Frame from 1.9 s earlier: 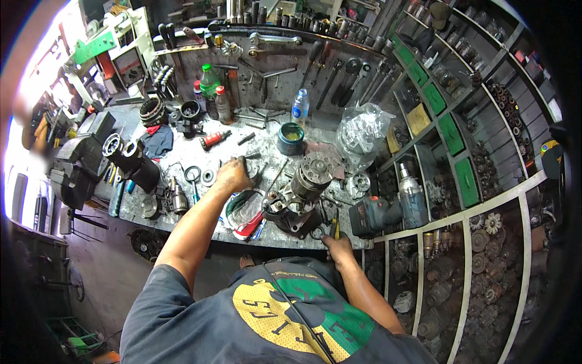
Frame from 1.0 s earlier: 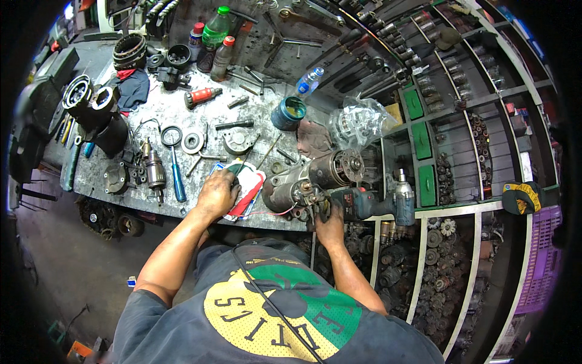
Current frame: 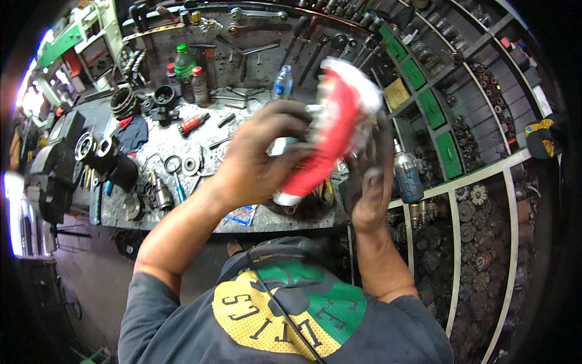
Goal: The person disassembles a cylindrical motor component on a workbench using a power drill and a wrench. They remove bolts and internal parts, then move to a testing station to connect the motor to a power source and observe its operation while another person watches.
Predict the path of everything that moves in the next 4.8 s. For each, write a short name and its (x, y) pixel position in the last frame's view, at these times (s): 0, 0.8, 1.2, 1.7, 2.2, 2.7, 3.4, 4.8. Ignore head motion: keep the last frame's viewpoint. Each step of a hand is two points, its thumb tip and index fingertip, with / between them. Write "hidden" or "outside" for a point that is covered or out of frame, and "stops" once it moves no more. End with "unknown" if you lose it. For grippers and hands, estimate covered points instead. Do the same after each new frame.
red, white and yellow rag: (332, 123) (321, 135) (281, 132) stops
silver wrench: hidden hidden hidden hidden hidden hidden (292, 226) (317, 207)
left hand: (294, 149)/(296, 138) (217, 200)/(205, 187) (203, 214)/(195, 206) (208, 227)/(205, 221) (191, 201)/(193, 196) (220, 213)/(220, 206) (291, 217)/(296, 178) (295, 216)/(293, 183)
right hand: (371, 166)/(364, 135) (330, 119)/(315, 122) (302, 165)/(305, 159) (317, 210)/(317, 206) (336, 172)/(334, 171) (333, 165)/(334, 162) (296, 210)/(290, 218) (308, 205)/(317, 221)

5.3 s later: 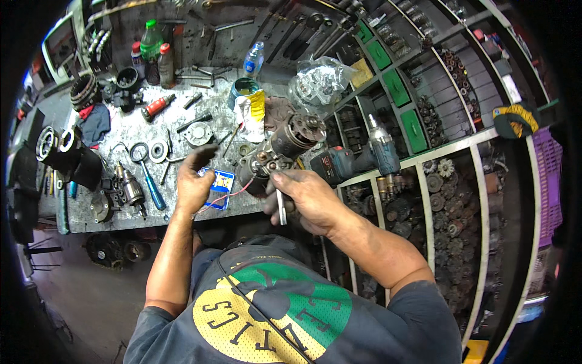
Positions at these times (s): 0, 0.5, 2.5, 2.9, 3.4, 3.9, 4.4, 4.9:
silver wrench: (279, 196) (269, 162) (271, 192) (276, 167) (280, 165) (292, 200) (270, 194) (284, 174)
left hand: (217, 172)/(218, 148) (254, 173)/(255, 151) (253, 171)/(266, 156) (254, 173)/(266, 156) (260, 171)/(266, 155) (260, 171)/(260, 156) (257, 175)/(271, 163) (262, 175)/(272, 163)
right hand: (274, 172)/(267, 190) (274, 167)/(274, 173) (265, 191)/(257, 201) (286, 175)/(281, 180) (299, 175)/(291, 167) (291, 201)/(281, 209) (269, 184)/(256, 191) (296, 180)/(290, 180)

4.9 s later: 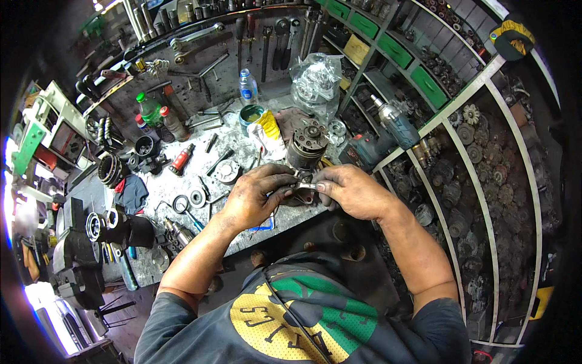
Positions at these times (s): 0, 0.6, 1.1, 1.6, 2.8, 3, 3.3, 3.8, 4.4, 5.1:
silver wrench: (307, 186) (281, 210) (313, 182) (303, 215) (309, 185) (311, 181) (304, 212) (310, 180) (309, 196) (293, 212)
left hand: (287, 193)/(293, 180) (286, 195)/(300, 180) (289, 201)/(303, 174) (287, 213)/(285, 169) (298, 210)/(287, 167) (299, 208)/(287, 165) (301, 208)/(287, 165) (300, 208)/(288, 166) (300, 207)/(287, 166) (267, 190)/(271, 168)
right hand: (320, 188)/(315, 188) (288, 202)/(274, 202) (314, 189)/(322, 193) (302, 198)/(292, 203) (312, 187)/(311, 186) (315, 183)/(317, 186) (301, 192)/(295, 202) (321, 176)/(320, 176) (309, 189)/(307, 191) (295, 200)/(290, 208)

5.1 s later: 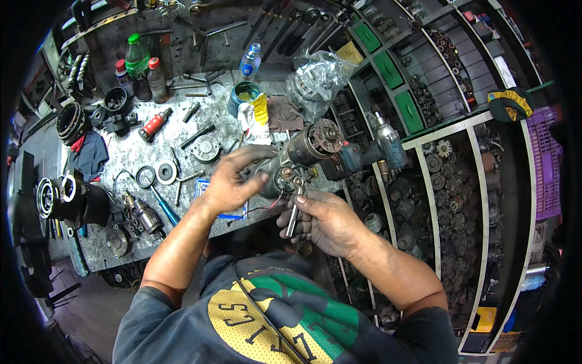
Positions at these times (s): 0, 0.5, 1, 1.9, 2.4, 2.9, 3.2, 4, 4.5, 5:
silver wrench: (295, 211) (331, 183) (328, 217) (317, 212) (315, 219) (313, 218) (317, 217) (314, 218) (310, 218) (311, 184)
left hand: (262, 181)/(269, 158) (293, 190)/(295, 173) (285, 186)/(286, 178) (278, 191)/(285, 175) (278, 187)/(287, 176) (284, 185)/(288, 176) (280, 185)/(286, 171) (283, 188)/(287, 177) (282, 184)/(285, 175) (284, 189)/(287, 172)
right hand: (300, 199)/(290, 205) (339, 192)/(336, 183) (334, 222)/(331, 216) (323, 220)/(317, 217) (320, 228)/(316, 225) (319, 227)/(314, 224) (318, 225)/(314, 225) (316, 226)/(311, 224) (311, 226)/(307, 224) (309, 193)/(313, 175)

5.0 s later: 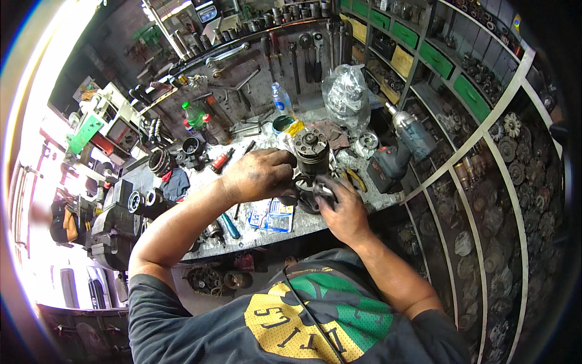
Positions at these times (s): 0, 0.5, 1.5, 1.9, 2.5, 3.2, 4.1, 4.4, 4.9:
silver wrench: (320, 191) (306, 183) (307, 185) (309, 185) hidden hidden hidden hidden hidden
cylindrical motor housing with brush plate: (311, 151) (311, 151) (311, 151) (311, 151) (311, 151) (306, 129) (236, 214) (243, 217) (243, 218)
left hand: (287, 196)/(289, 181) (287, 186)/(284, 172) (284, 177)/(286, 174) (281, 159)/(278, 159) (295, 167)/(299, 144) (309, 163)/(304, 116) (232, 215)/(241, 211) (237, 217)/(251, 215) (228, 214)/(255, 214)
right hand: (319, 200)/(321, 182) (302, 188)/(297, 172) (306, 188)/(298, 174) (312, 186)/(306, 172) (349, 181)/(357, 164) (323, 154)/(330, 118) (335, 252)/(343, 221) (332, 259)/(338, 230) (331, 263)/(335, 239)

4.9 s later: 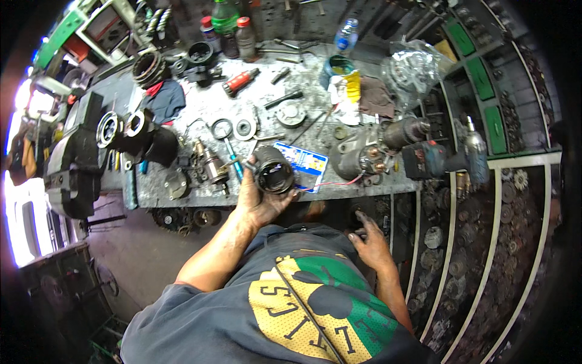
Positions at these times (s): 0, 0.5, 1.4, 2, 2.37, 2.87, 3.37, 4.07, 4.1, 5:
red, white and yellow rag: (346, 97) (346, 97) (348, 97) (188, 261) (205, 315) (156, 344) (142, 357) (135, 359) (135, 358) (156, 324)
cylindrical motor housing with brush plate: (272, 170) (275, 164) (273, 169) (273, 169) (278, 161) (148, 316) (129, 362) outside outside (146, 326)
left hand: (245, 158)/(278, 163) (286, 177)/(262, 150) (344, 98)/(332, 90) (176, 281)/(169, 246) (200, 324)/(194, 302) (157, 348)/(150, 328) (139, 362)/(133, 349) outside/(132, 359) outside/(132, 357) (156, 328)/(155, 320)
right hand: (351, 237)/(358, 212) (331, 235)/(333, 208) (350, 255)/(357, 240) (290, 192)/(303, 163) (278, 146)/(289, 116) (152, 284)/(152, 276) (128, 357)/(136, 346) (138, 319)/(140, 315) (141, 317)/(143, 312) (178, 297)/(185, 295)

